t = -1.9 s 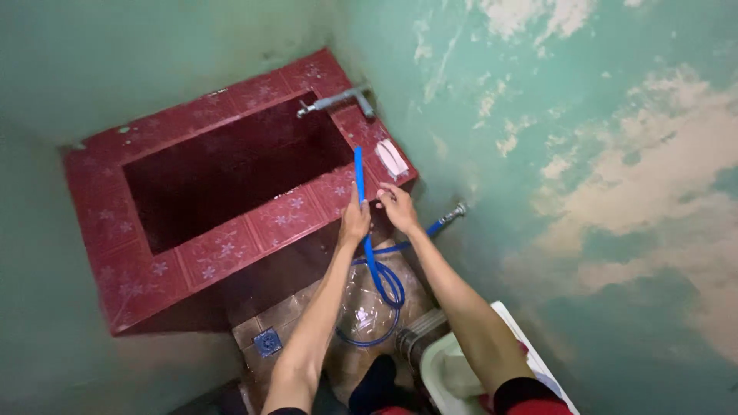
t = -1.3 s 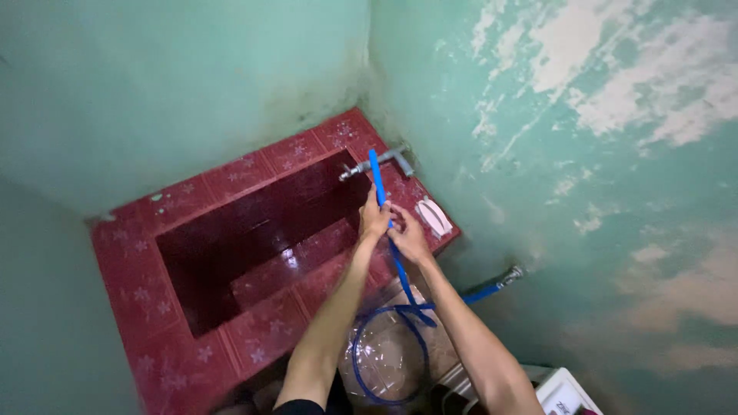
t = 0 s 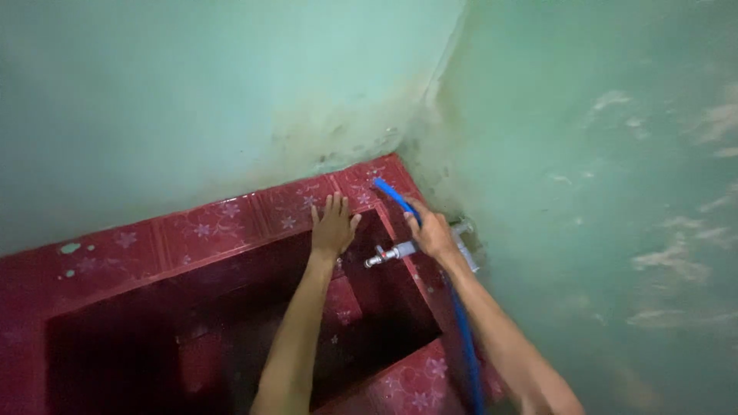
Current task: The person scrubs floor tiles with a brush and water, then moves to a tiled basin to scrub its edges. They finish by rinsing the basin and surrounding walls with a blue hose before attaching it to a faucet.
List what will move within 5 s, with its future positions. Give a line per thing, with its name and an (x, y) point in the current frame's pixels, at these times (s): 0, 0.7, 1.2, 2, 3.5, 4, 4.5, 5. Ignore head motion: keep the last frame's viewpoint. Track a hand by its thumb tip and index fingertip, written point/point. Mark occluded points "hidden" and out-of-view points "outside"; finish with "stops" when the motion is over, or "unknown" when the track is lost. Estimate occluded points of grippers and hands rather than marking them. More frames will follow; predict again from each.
blue hose: (415, 214) (385, 227) (317, 236) (50, 337) outside outside outside outside
left hand: (358, 217)/(344, 197) (317, 212)/(308, 191) (230, 235)/(216, 213) (7, 337)/outside outside outside outside outside
right hand: (407, 213)/(406, 196) (378, 225)/(378, 210) (309, 236)/(308, 221) (25, 345)/(27, 317) outside outside outside outside

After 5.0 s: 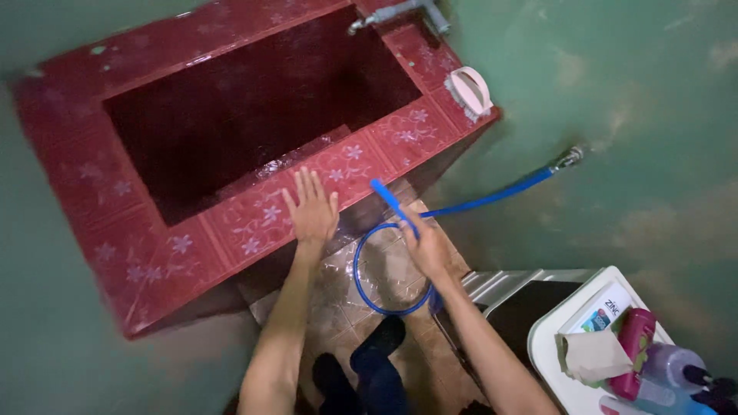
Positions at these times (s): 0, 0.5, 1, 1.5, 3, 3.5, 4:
blue hose: (409, 224) (476, 186) (500, 103) (484, 37) (403, 34) (432, 7) (442, 18)
left hand: (334, 193)/(311, 172) (402, 161)/(384, 136) (427, 134)/(411, 106) (415, 33)/(411, 1) (365, 27)/(361, 15) (375, 12)/(367, 23) (381, 8)/(370, 11)
right hand: (403, 225)/(404, 208) (471, 182)/(475, 168) (492, 98)/(500, 82) (476, 28)/(480, 15) (393, 30)/(395, 16) (425, 3)/outside (435, 12)/(439, 3)

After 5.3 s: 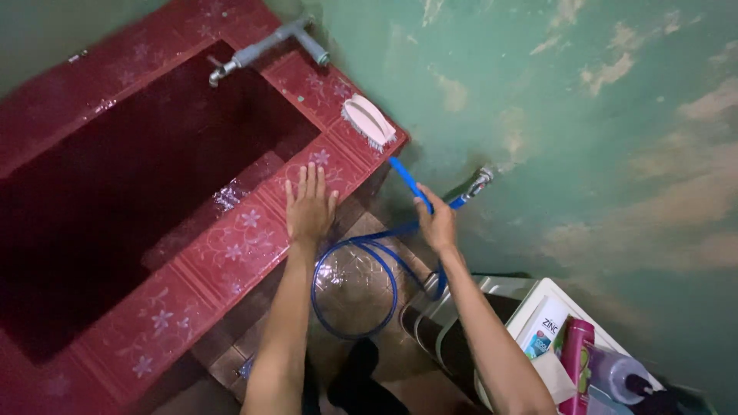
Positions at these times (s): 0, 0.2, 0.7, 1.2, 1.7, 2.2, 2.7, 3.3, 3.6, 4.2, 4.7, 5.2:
blue hose: (424, 202) (418, 213) (392, 250) (365, 283) (338, 306) (366, 281) (395, 241) (403, 231) (368, 265) (315, 330) (275, 375) (324, 312)
left hand: (335, 193)/(319, 167) (334, 196)/(318, 172) (315, 224)/(300, 199) (269, 277)/(252, 254) (249, 303)/(230, 280) (256, 297)/(232, 276) (261, 299)/(232, 280) (261, 294)/(230, 276) (258, 294)/(230, 276) (226, 319)/(197, 306) (183, 368)/(146, 360) (197, 347)/(155, 343)
right hand: (417, 200)/(420, 185) (410, 211)/(411, 196) (385, 252)/(385, 234) (359, 284)/(356, 265) (330, 308)/(326, 289) (360, 284)/(358, 263) (392, 245)/(391, 228) (399, 231)/(397, 215) (365, 270)/(360, 252) (309, 335)/(299, 317) (268, 380)/(257, 363) (321, 320)/(316, 299)

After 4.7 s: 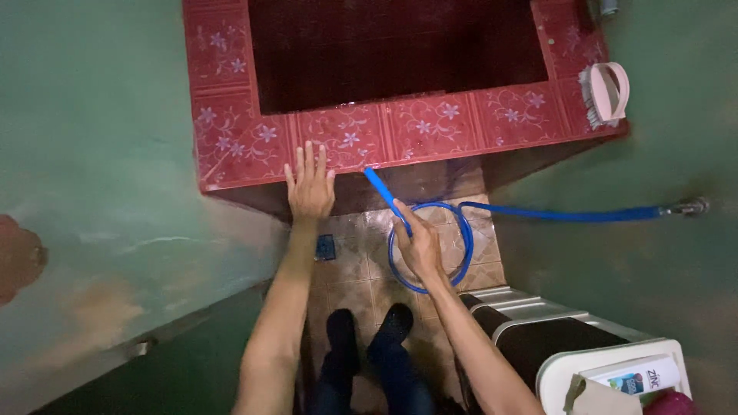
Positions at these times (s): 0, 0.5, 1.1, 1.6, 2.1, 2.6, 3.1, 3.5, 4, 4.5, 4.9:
blue hose: (402, 220) (458, 215) (424, 221) (480, 209) (551, 205) (581, 198) (562, 205) (458, 214) (323, 246) (297, 283) (362, 257)
left hand: (334, 171)/(320, 145) (351, 166)/(331, 140) (356, 166)/(347, 138) (356, 159)/(334, 133) (421, 160)/(411, 130) (487, 152)/(482, 123) (505, 145)/(507, 118) (405, 175)/(400, 157) (308, 213)/(316, 215) (267, 222)/(273, 226) (353, 199)/(356, 200)
right hand: (395, 219)/(397, 201) (453, 217)/(458, 201) (418, 222)/(422, 203) (473, 204)/(480, 188) (546, 199)/(553, 186) (579, 193)/(587, 181) (558, 201)/(560, 185) (454, 216)/(455, 194) (330, 260)/(327, 241) (382, 191)/(389, 159) (380, 224)/(388, 200)

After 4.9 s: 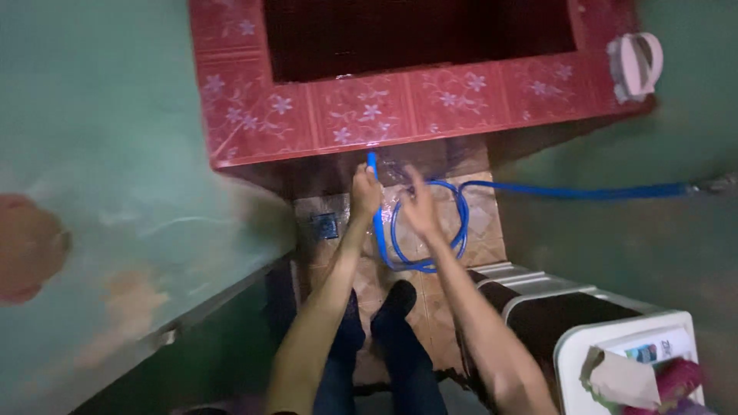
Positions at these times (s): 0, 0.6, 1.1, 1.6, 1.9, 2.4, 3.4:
blue hose: (378, 225) (404, 209) (525, 185) (602, 183) (606, 179) (571, 183) (558, 246)
left hand: (370, 165)/(372, 167) (365, 124)/(356, 101) (430, 126)/(423, 95) (527, 125)/(526, 94) (536, 123)/(535, 93) (544, 120)/(539, 92) (584, 222)/(577, 225)
right hand: (401, 190)/(409, 165) (399, 210)/(401, 192) (522, 182)/(525, 174) (602, 176)/(607, 169) (603, 175)/(606, 168) (570, 179)/(576, 165) (568, 248)/(571, 241)

